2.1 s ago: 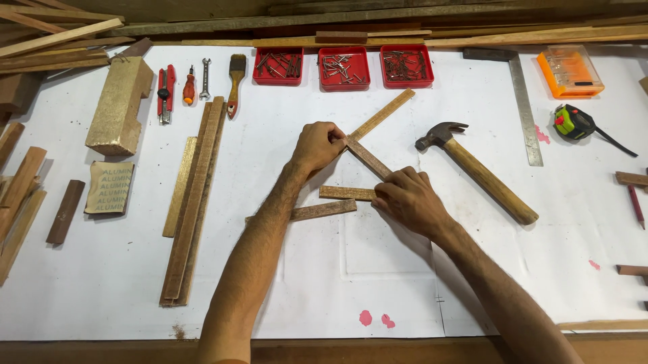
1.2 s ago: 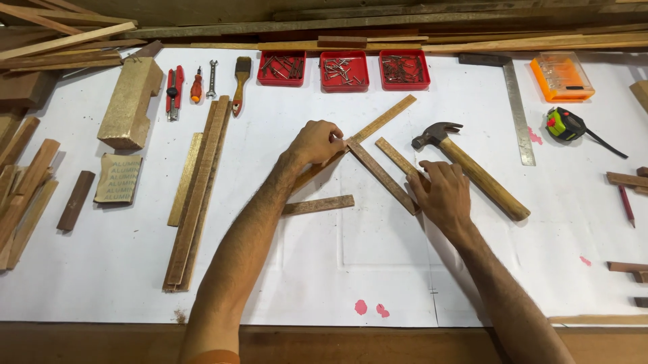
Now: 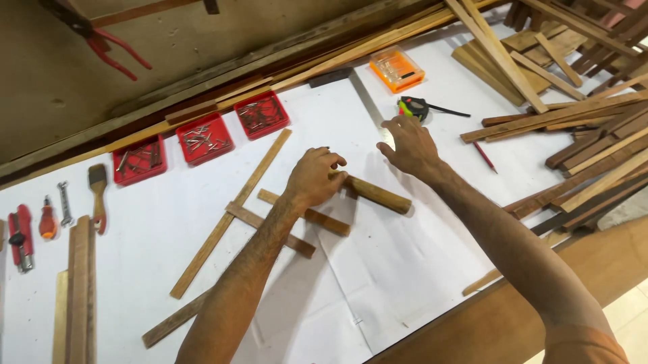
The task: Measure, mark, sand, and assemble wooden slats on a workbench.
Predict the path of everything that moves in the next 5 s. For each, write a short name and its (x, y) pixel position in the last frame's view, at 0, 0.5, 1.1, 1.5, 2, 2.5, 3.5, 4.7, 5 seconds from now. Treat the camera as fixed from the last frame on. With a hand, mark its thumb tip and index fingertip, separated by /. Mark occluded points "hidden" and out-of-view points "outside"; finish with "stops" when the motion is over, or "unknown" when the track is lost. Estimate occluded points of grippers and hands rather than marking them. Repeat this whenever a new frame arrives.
long light wooden slat: (234, 210) (234, 210) (234, 210) (234, 210) (234, 210) (234, 210) (224, 210) (203, 216) (203, 216)
black and green tape measure: (413, 108) (419, 113) (429, 126) (438, 150) (399, 146) (287, 181) (252, 227) (167, 230) (163, 233)
red pencil: (484, 156) (484, 156) (465, 151) (451, 148) (432, 143) hidden hidden hidden hidden
left hand: (345, 175)/(342, 167) (396, 134)/(392, 124) (428, 117)/(416, 116) (441, 138)/(428, 136) (400, 136)/(388, 132) (281, 179)/(274, 174) (189, 243)/(192, 232) (124, 263)/(129, 261) (117, 269)/(122, 268)
right hand: (379, 148)/(382, 127) (406, 129)/(416, 99) (424, 146)/(425, 105) (469, 152)/(471, 141) (419, 126)/(411, 129) (282, 207)/(269, 176) (245, 250)/(249, 226) (140, 238)/(155, 237) (137, 240)/(150, 242)

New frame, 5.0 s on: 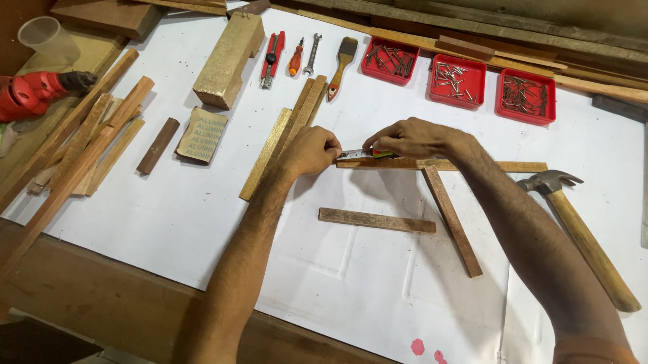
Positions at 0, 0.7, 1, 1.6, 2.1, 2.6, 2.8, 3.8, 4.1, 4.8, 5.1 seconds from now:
long light wooden slat: (437, 165) (438, 167) (426, 163) (417, 157) stops
black and green tape measure: (387, 151) (386, 156) (391, 154) (415, 152) (420, 148) (398, 166) (414, 162) (440, 155) (440, 156) (434, 150) (436, 147)
left hand: (339, 152)/(338, 153) (364, 170)/(355, 159) (352, 168)/(345, 158) (341, 158)/(340, 149) (408, 133)/(404, 127) (426, 147)/(428, 160) (433, 159)/(434, 168) (459, 156)/(456, 171) (453, 160)/(446, 170) (435, 155)/(424, 155) (438, 154)/(427, 153)
right hand: (374, 143)/(369, 148) (376, 149)/(372, 150) (384, 149)/(376, 149) (406, 146)/(398, 148) (427, 125)/(409, 132) (483, 140)/(485, 131) (521, 136)/(514, 146) (528, 157)/(530, 160) (528, 160)/(526, 160) (521, 161)/(531, 166) (525, 155)/(526, 159)

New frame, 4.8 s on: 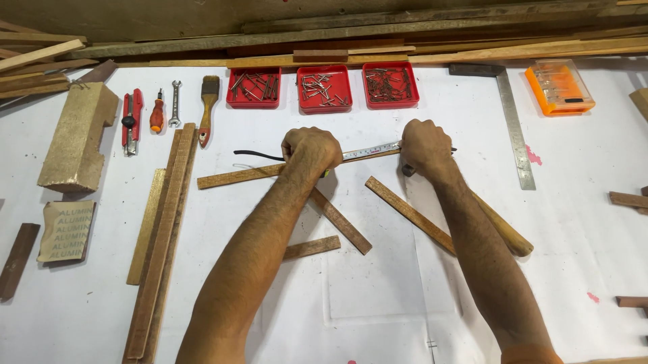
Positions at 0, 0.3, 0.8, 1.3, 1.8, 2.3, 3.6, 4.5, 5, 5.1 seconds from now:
black and green tape measure: (320, 160) (321, 156) (320, 159) (317, 165) (318, 165) (320, 164) (322, 167) (322, 167) (320, 183) (319, 182)
left hand: (320, 165)/(310, 168) (323, 163)/(312, 166) (329, 166)/(317, 170) (325, 180)/(311, 184) (288, 257)/(274, 258) (280, 266)/(264, 266) (297, 241)/(283, 239) (344, 164)/(324, 164) (342, 169)/(326, 170) (347, 166)/(328, 170)
right hand: (403, 145)/(413, 147) (405, 139)/(408, 141) (407, 146)/(403, 141) (403, 144)/(405, 143) (407, 148)/(409, 148) (409, 150)/(412, 149) (370, 142)/(374, 145) (367, 148)/(370, 151) stops

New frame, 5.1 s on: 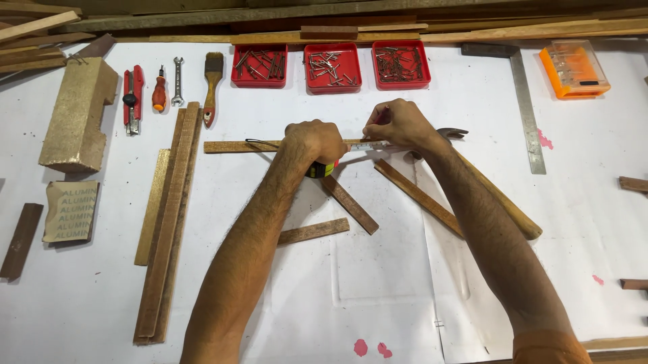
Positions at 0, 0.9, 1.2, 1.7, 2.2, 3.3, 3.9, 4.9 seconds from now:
short golden wooden slat: (419, 198) (419, 198) (419, 198) (419, 198) (419, 198) (419, 198) (419, 198) (428, 210)
short dark wooden slat: (294, 235) (294, 235) (294, 235) (294, 235) (294, 235) (294, 235) (294, 235) (289, 249)
black and green tape measure: (319, 166) (293, 167) (287, 173) (276, 171) (277, 172) (279, 193) (262, 218) (215, 202)
red pencil: (379, 123) (377, 115) (381, 120) (388, 123) (388, 126) (380, 121) (273, 188) (395, 172)
left hand: (348, 150)/(329, 153) (329, 152)/(314, 154) (319, 154)/(308, 157) (298, 143)/(288, 154) (294, 142)/(289, 150) (303, 164)/(299, 167) (272, 255)/(251, 199) (302, 252)/(295, 210)
right hand: (367, 132)/(373, 132) (365, 131)/(370, 130) (366, 131)/(372, 132) (370, 134)/(375, 135) (370, 134)/(376, 135) (364, 123)/(356, 110) (265, 216)/(254, 195) (376, 197)/(381, 179)

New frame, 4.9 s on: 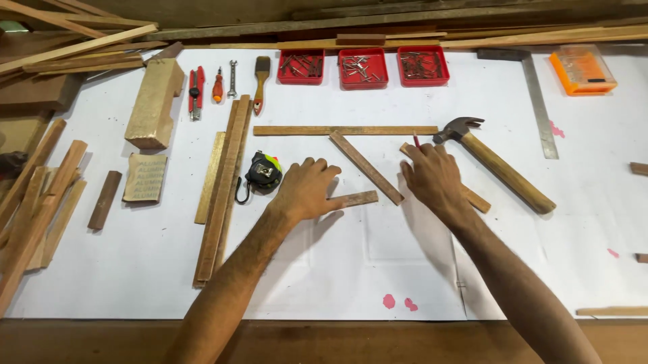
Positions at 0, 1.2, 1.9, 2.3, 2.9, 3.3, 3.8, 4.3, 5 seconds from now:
short golden wooden slat: (446, 178) (276, 179) (235, 192) stops
short reddish-brown wooden slat: (367, 168) (262, 168) (223, 173) stops
short dark wooden slat: (329, 204) (215, 202) (202, 201) stops
red pencil: (416, 144) (274, 143) (289, 131) (472, 107) (563, 107) (581, 110) hidden hidden (558, 116)
left hand: (340, 206)/(334, 174) (229, 165)/(211, 168) (277, 141)/(272, 135) (431, 132)/(425, 124) (509, 122)/(509, 113) (512, 126)/(509, 120) (526, 129)/(521, 122) (528, 127)/(520, 121) (448, 117)/(451, 104)
right hand: (401, 165)/(404, 150) (257, 167)/(263, 163) (283, 161)/(290, 151) (450, 129)/(457, 120) (538, 121)/(549, 125) (538, 123)/(549, 127) (535, 125)/(546, 127) (538, 119)/(542, 128) (536, 113)/(542, 120)

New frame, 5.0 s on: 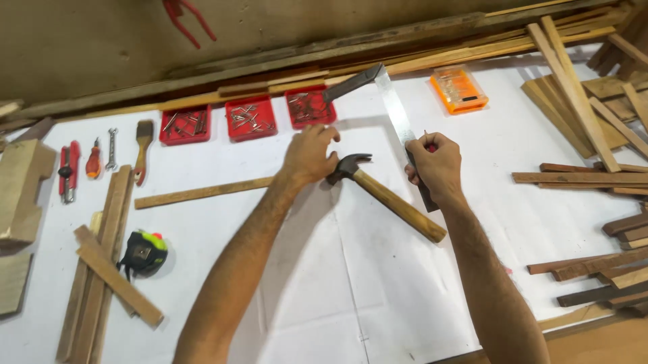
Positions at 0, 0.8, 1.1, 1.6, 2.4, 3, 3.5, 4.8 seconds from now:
red pencil: (429, 146) (331, 209) (314, 216) (289, 128) (286, 148) (285, 151) (284, 152) (279, 153)
steel try square with dark handle: (403, 129) (304, 197) (279, 208) (261, 223) (274, 214) stops
left hand: (335, 154)/(336, 140) (253, 181)/(237, 166) (239, 169)/(236, 148) (231, 176)/(233, 156) (255, 172)/(258, 156) (257, 179)/(256, 164) stops
right hand: (409, 144)/(416, 151) (308, 207)/(317, 215) (295, 221)/(300, 225) (276, 153)/(277, 118) (281, 148)/(283, 149) (278, 153)/(281, 154) (276, 156)/(280, 156) (271, 157)/(276, 156)

